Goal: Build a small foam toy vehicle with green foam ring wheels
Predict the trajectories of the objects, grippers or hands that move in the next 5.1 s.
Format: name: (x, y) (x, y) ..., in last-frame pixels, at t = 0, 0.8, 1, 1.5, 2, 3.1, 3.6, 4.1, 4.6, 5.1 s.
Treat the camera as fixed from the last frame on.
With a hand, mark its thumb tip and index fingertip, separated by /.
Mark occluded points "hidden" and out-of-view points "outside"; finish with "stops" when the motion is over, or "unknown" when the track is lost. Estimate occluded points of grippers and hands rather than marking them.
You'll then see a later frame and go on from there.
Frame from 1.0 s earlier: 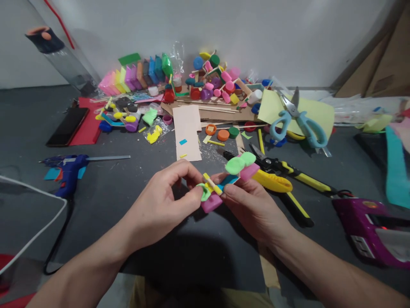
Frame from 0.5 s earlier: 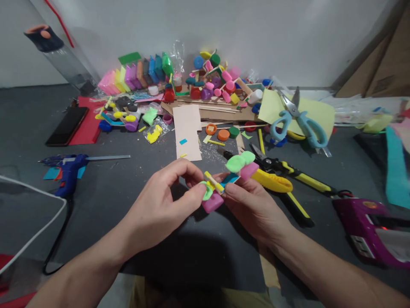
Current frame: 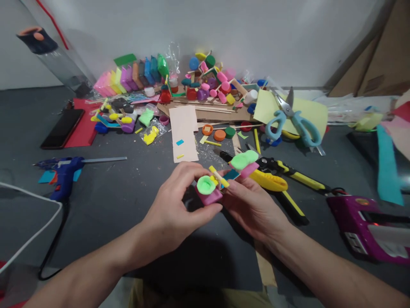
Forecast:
small colorful foam toy vehicle: (225, 178) (216, 166) (214, 163) (216, 163) (193, 174) (214, 195) (213, 195) (213, 197) (206, 184) (196, 168)
left hand: (216, 201)/(213, 182) (200, 173)/(202, 158) (200, 171)/(193, 152) (209, 172)/(209, 162) (199, 161)/(204, 161) (213, 190)/(213, 203) (216, 192)/(213, 205) (219, 193)/(226, 199) (210, 180)/(216, 177) (202, 166)/(202, 160)
right hand: (225, 180)/(219, 172) (224, 173)/(229, 150) (224, 174)/(230, 161) (221, 177)/(232, 167) (207, 201)/(203, 183) (232, 184)/(228, 180) (234, 184)/(228, 183) (237, 179)/(228, 178) (230, 172)/(225, 170) (198, 196)/(207, 179)

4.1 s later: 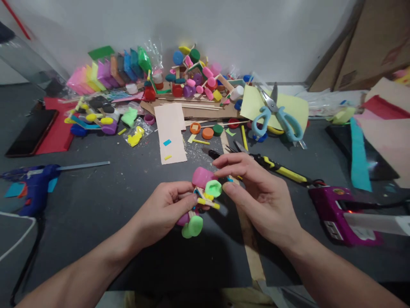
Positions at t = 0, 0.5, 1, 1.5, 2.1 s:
small colorful foam toy vehicle: (200, 200) (194, 186) (183, 170) (199, 159) (209, 165)
left hand: (206, 195)/(215, 199) (198, 181)/(204, 178) (189, 167)/(190, 161) (189, 171)/(182, 155) (192, 179)/(190, 161)
right hand: (223, 181)/(214, 180) (217, 172)/(212, 170) (186, 198)/(195, 180) (211, 173)/(212, 160) (225, 177)/(221, 159)

